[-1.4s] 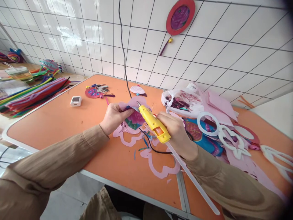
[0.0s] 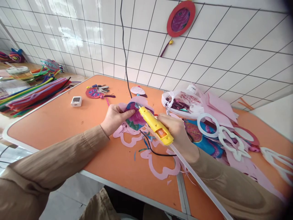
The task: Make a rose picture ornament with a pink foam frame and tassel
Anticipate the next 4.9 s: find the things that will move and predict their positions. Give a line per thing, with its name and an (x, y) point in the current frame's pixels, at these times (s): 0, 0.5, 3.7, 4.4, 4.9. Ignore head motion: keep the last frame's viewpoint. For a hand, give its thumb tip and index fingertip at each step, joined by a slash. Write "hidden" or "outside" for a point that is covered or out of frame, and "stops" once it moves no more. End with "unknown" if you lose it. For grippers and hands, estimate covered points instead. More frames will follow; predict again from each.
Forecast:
yellow hot glue gun: (155, 126) (157, 125) hidden (162, 116) (163, 114)
rose picture ornament with pink backing and tassel: (135, 116) (135, 115) (144, 125) (138, 116) (140, 114)
left hand: (140, 112)/(135, 114) (141, 112)/(135, 114) (142, 111)/(133, 121) (137, 105)/(132, 114) (137, 104)/(131, 113)

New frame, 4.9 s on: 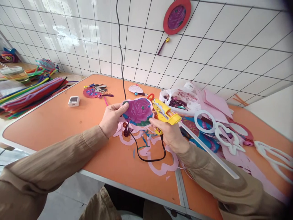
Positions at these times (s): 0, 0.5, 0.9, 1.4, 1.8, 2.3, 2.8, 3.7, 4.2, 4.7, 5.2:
yellow hot glue gun: (161, 112) (161, 110) (169, 105) (168, 106) (180, 101) (199, 92) (184, 104) (168, 113) (163, 115) (164, 115) (171, 114)
rose picture ornament with pink backing and tassel: (138, 112) (137, 124) (139, 121) (138, 118) (130, 109) (129, 106) (132, 111) (134, 116) (134, 119) (136, 120) (134, 113)
left hand: (134, 102)/(129, 112) (143, 122)/(139, 121) (142, 115)/(138, 118) (143, 120)/(138, 118) (136, 107)/(132, 106) (135, 103)/(130, 104) (138, 108)/(133, 109) (141, 113)/(136, 114) (143, 121)/(137, 120) (136, 105)/(139, 120) (136, 109)/(132, 115)

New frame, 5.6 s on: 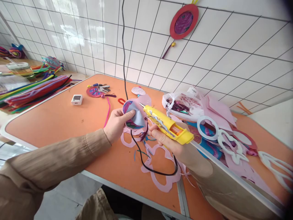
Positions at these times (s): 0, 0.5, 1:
right hand: (150, 128)/(151, 133) (149, 128)/(154, 136) (150, 127)/(157, 136)

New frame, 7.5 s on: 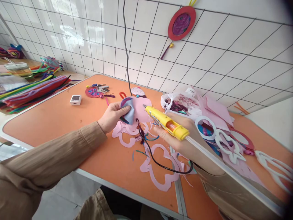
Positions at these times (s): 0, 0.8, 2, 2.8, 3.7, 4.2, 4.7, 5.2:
yellow hot glue gun: (166, 123) (166, 124) (164, 123) (163, 124) (170, 121) (170, 121) (185, 104) (171, 103)
rose picture ornament with pink backing and tassel: (134, 111) (134, 110) (134, 111) (134, 112) (134, 111) (134, 112) (124, 97) (117, 121)
left hand: (136, 107)/(129, 112) (136, 107)/(128, 112) (135, 107)/(128, 113) (136, 108)/(129, 113) (134, 107)/(127, 113) (135, 108)/(129, 113) (121, 92)/(120, 93) (120, 118)/(117, 115)
right hand: (154, 125)/(165, 133) (155, 124)/(167, 133) (155, 125)/(167, 134) (156, 125)/(169, 135) (158, 124)/(164, 130) (157, 124)/(168, 132) (166, 106)/(172, 113) (164, 110)/(167, 106)

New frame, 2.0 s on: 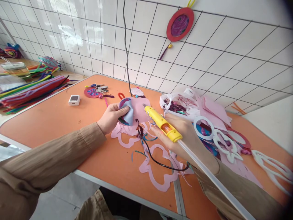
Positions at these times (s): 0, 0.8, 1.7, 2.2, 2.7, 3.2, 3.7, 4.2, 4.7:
yellow hot glue gun: (163, 123) (162, 124) (169, 122) (168, 121) (184, 104) (170, 103) (160, 112) (152, 113) (188, 90)
rose picture ornament with pink backing and tassel: (133, 111) (133, 112) (133, 111) (133, 113) (122, 97) (116, 122) (118, 123) (121, 124) (116, 118)
left hand: (134, 108)/(127, 113) (135, 108)/(128, 113) (133, 107)/(126, 113) (134, 108)/(128, 114) (119, 92)/(119, 93) (119, 118)/(116, 116) (114, 117)/(112, 110) (117, 119)/(118, 113) (114, 112)/(114, 109)
right hand: (154, 125)/(166, 134) (155, 125)/(168, 135) (157, 124)/(163, 130) (156, 124)/(167, 132) (165, 107)/(171, 113) (163, 111)/(166, 107) (155, 121)/(160, 117) (146, 120)/(151, 127) (177, 97)/(175, 102)

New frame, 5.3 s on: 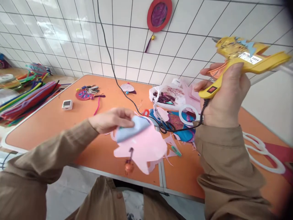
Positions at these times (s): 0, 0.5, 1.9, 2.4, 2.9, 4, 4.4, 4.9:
yellow hot glue gun: (243, 58) (246, 56) (223, 61) (224, 62) (220, 64) (226, 60) (181, 80) (174, 86)
rose picture ornament with pink backing and tassel: (140, 141) (147, 139) (147, 139) (150, 141) (143, 140) (134, 114) (144, 105) (147, 103)
pile of pink foam cutouts: (114, 134) (120, 126) (85, 116) stops
left hand: (139, 129)/(132, 126) (127, 119)/(132, 116) (105, 128)/(111, 126) (141, 136)/(139, 140) (143, 129)/(143, 129) (141, 107)/(146, 92) (149, 95)/(150, 84) (154, 95)/(152, 89)
right hand: (235, 61)/(217, 67) (234, 59)/(214, 69) (212, 67)/(195, 76) (214, 69)/(194, 76) (209, 68)/(192, 76) (214, 67)/(197, 75) (180, 79)/(167, 87) (157, 95)/(160, 90)

